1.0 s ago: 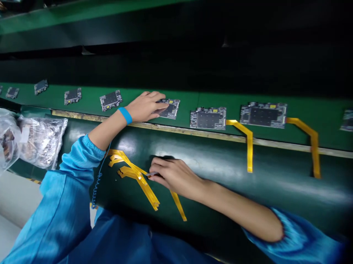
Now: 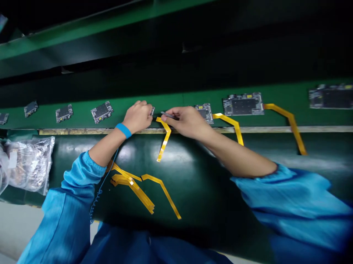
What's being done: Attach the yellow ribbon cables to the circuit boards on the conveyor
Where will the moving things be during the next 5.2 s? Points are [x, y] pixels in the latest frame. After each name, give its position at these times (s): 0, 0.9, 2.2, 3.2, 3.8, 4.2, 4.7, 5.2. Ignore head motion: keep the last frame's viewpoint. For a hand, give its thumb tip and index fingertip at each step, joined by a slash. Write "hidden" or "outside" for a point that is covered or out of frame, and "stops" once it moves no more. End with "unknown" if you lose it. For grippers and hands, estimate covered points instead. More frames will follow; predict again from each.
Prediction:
dark circuit board: [147, 111] [169, 112] [180, 111] [186, 115] stops
dark circuit board: [102, 111] [102, 111] [102, 111] [131, 109] [141, 108] [144, 108] [141, 107] [141, 109]
yellow ribbon cable: [168, 132] [188, 130] [201, 130] [217, 132] stops
yellow ribbon cable: [162, 183] [162, 183] [162, 183] [169, 188] [173, 203] [158, 190] [156, 187] [158, 194]
left hand: [145, 116]/[148, 117] [157, 114]/[159, 117] [176, 133]/[178, 119] [156, 116]/[161, 113] [137, 114]/[138, 107] [135, 120]/[137, 111] [127, 111]/[135, 101] [139, 107]/[133, 101]
right hand: [157, 118]/[162, 122] [175, 116]/[174, 120] [187, 112]/[184, 116] [157, 172]/[154, 170] [158, 180]/[156, 183] [157, 177]/[156, 181] [153, 176]/[148, 174] [153, 179]/[150, 180]

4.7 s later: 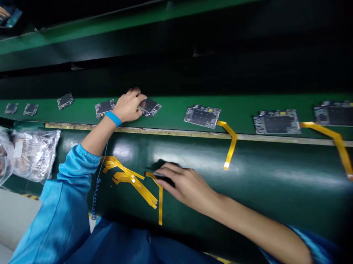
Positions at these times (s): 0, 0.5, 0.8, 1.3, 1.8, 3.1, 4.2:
dark circuit board: [149, 107] [147, 109] [149, 112] [149, 113] [142, 112] [148, 113] [151, 112]
yellow ribbon cable: [161, 188] [161, 195] [160, 194] [152, 193] [186, 150] [170, 127] [173, 132]
left hand: [137, 109]/[145, 100] [149, 106]/[143, 100] [143, 119]/[159, 106] [143, 123]/[159, 107] [147, 117]/[139, 105] [144, 123]/[152, 118] [153, 133]/[161, 118]
right hand: [159, 177]/[154, 174] [158, 180]/[154, 181] [157, 180]/[154, 179] [152, 180]/[150, 183] [173, 133]/[178, 137] [161, 115]/[163, 117] [163, 112]/[163, 117]

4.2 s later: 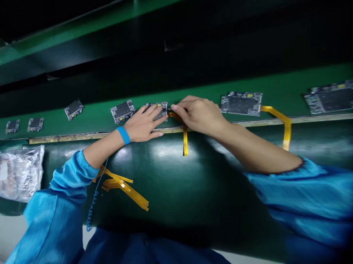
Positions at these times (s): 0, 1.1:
yellow ribbon cable: [185, 130] [191, 140]
left hand: [161, 133]/[167, 116] [130, 121]/[132, 103]
right hand: [169, 109]/[169, 114] [172, 119]/[173, 118]

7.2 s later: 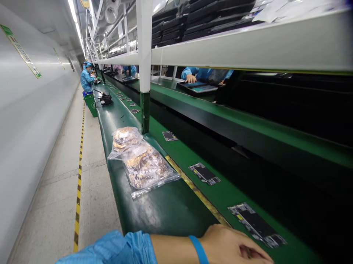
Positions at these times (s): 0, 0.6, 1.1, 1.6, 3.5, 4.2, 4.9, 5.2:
dark circuit board: [256, 224] [256, 224] [256, 224] [256, 224] [256, 224] outside outside outside
dark circuit board: [204, 174] [204, 174] [204, 174] [204, 174] [204, 174] [204, 174] [259, 218] outside
left hand: outside/[273, 263] [264, 261]/[265, 258] [275, 253]/[260, 246] [275, 252]/[259, 244] [264, 255]/[269, 262] [263, 256]/outside [264, 256]/[270, 263] [266, 253]/[272, 262]

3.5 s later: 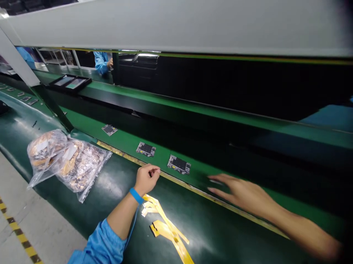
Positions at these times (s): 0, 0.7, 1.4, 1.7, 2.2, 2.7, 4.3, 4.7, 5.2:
dark circuit board: [179, 164] [191, 160] [200, 162] [200, 162] [207, 167] [210, 165] hidden hidden hidden
dark circuit board: [146, 149] [146, 149] [151, 150] [175, 152] outside outside outside hidden hidden
dark circuit board: [109, 130] [109, 130] [109, 130] [109, 130] [109, 130] [109, 130] [109, 130] [135, 139] [138, 143]
left hand: [158, 170]/[160, 172] [158, 171]/[161, 172] [158, 170]/[161, 171] [158, 169]/[161, 171] [158, 167]/[160, 170] [158, 167]/[160, 170] [159, 167]/[160, 169] [150, 162]/[153, 164] [144, 157]/[146, 160]
right hand: [211, 186]/[206, 182] [198, 165]/[209, 174] [149, 157]/[151, 146] [177, 148]/[179, 151] [219, 173]/[224, 179] [218, 177]/[207, 160] unknown

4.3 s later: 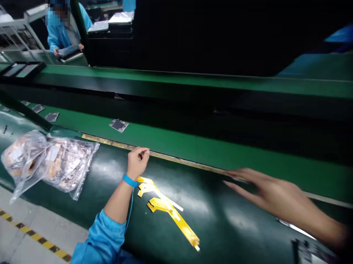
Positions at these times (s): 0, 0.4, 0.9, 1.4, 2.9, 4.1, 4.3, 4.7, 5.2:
dark circuit board: [119, 125] [121, 126] [126, 130] [126, 130] [138, 132] [145, 133] [147, 133] [150, 134] [153, 136]
yellow ribbon cable: hidden hidden hidden [152, 194] [155, 142] [164, 143] [165, 143] [174, 146] [178, 149]
left hand: [149, 150]/[150, 152] [139, 147]/[143, 149] [132, 143]/[135, 146] [124, 138]/[124, 140] [140, 137]/[143, 134] [154, 148]/[154, 137] [156, 149]/[156, 137] [160, 150]/[159, 138] [166, 152]/[164, 139]

